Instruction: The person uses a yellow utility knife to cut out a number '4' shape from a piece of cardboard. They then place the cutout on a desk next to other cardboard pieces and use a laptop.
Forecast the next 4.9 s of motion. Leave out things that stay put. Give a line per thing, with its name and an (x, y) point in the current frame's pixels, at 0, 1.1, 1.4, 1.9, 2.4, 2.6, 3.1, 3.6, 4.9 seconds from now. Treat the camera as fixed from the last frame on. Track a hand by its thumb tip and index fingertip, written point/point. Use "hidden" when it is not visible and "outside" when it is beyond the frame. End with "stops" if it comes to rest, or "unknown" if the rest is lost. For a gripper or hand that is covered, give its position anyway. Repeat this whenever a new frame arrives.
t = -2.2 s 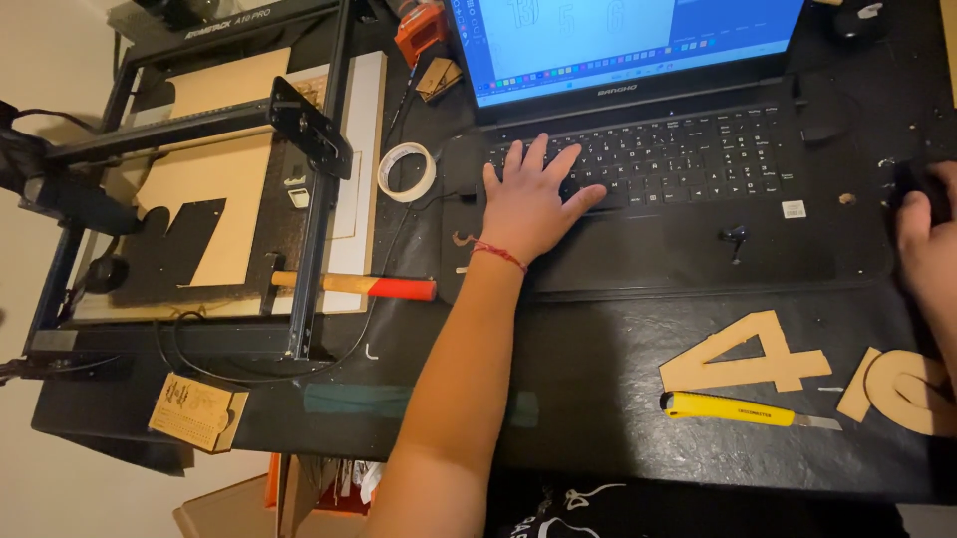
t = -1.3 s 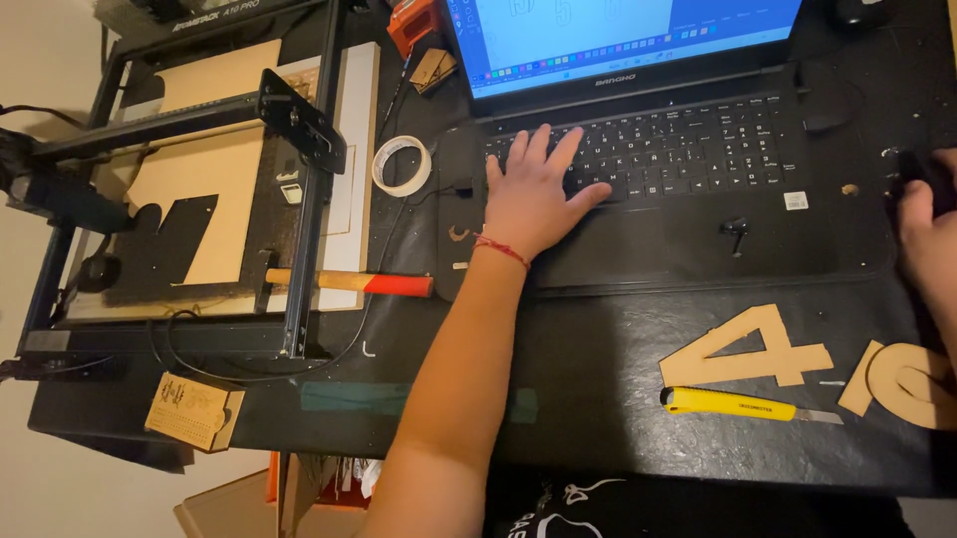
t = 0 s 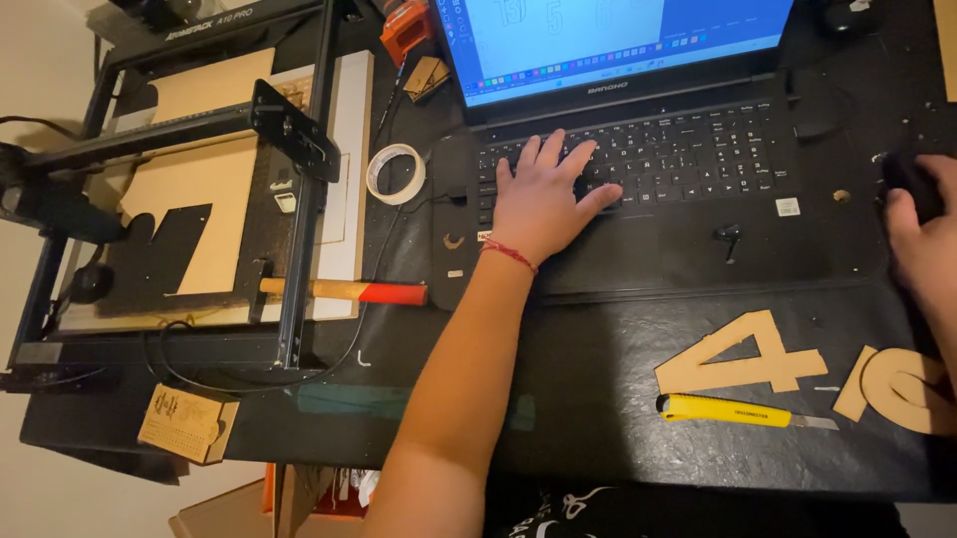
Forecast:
left hand: (616, 187)/(591, 145) (624, 190)/(593, 145) (567, 186)/(537, 149) (609, 212)/(588, 151) (660, 197)/(632, 130) (672, 192)/(640, 138) (583, 272)/(554, 213) (530, 271)/(522, 243) (527, 255)/(518, 243)

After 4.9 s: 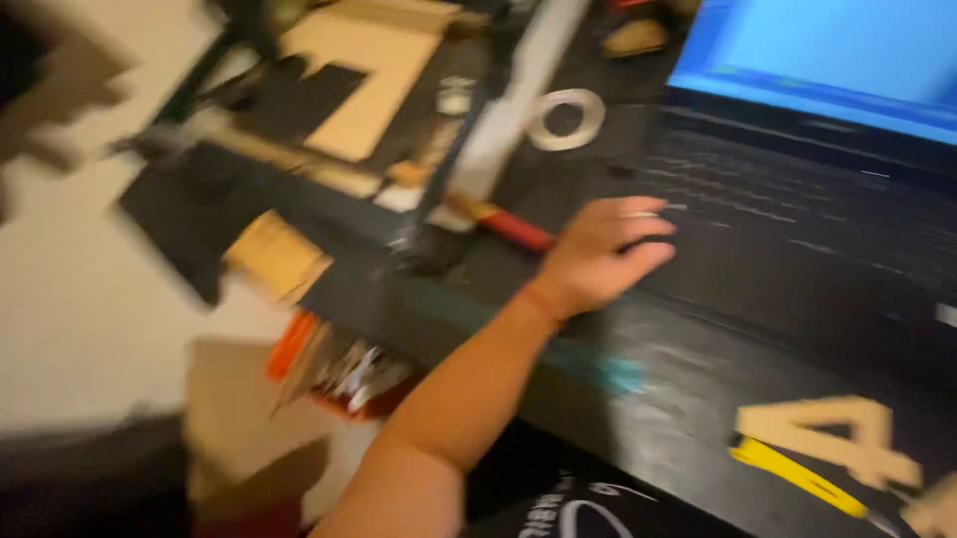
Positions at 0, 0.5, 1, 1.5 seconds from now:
left hand: (669, 247)/(670, 232) (649, 244)/(653, 230) (655, 248)/(658, 233) (661, 246)/(661, 233)

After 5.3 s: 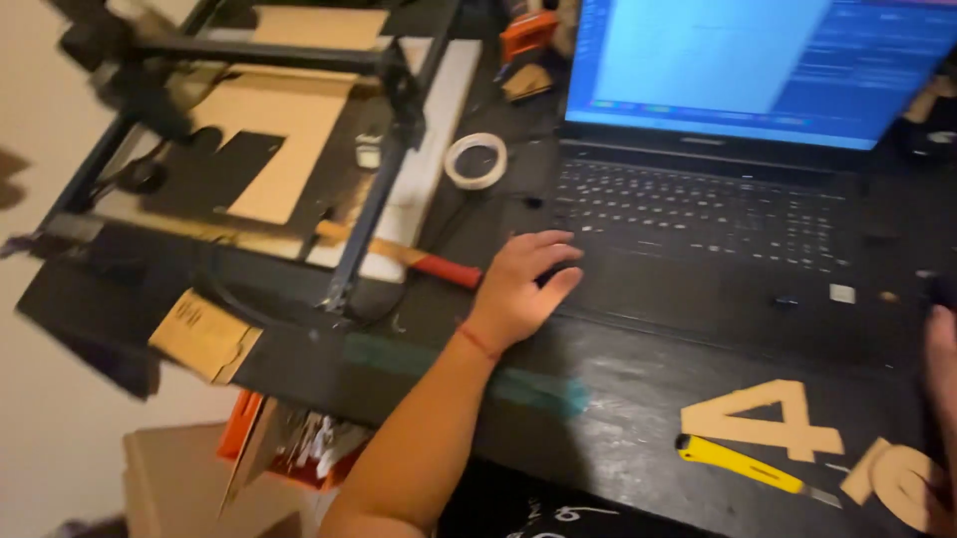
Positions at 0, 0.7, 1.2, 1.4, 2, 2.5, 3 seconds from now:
right hand: (939, 303)/(911, 319) (944, 310)/outside (942, 306)/outside stops

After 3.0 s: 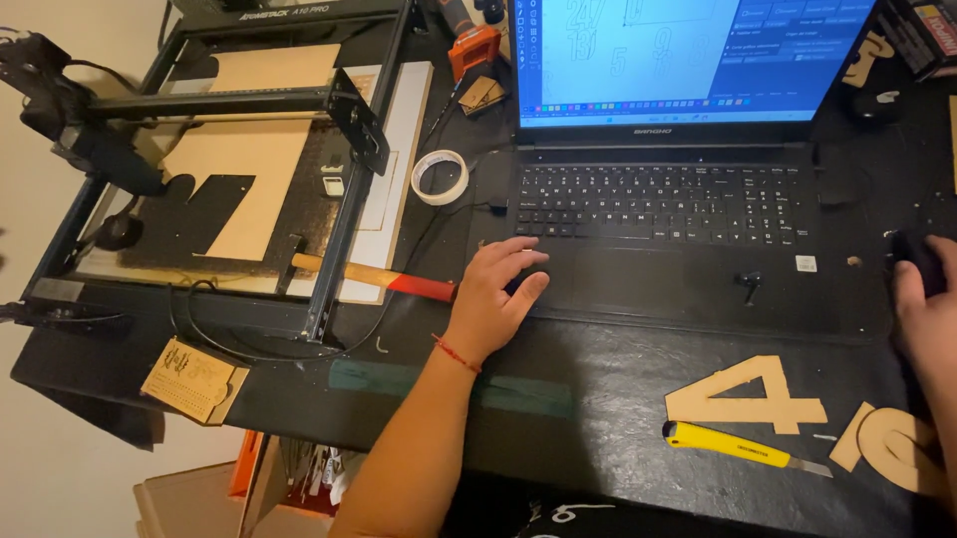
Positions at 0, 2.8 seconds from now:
left hand: (544, 275)/(545, 261) (455, 438)/(449, 417)

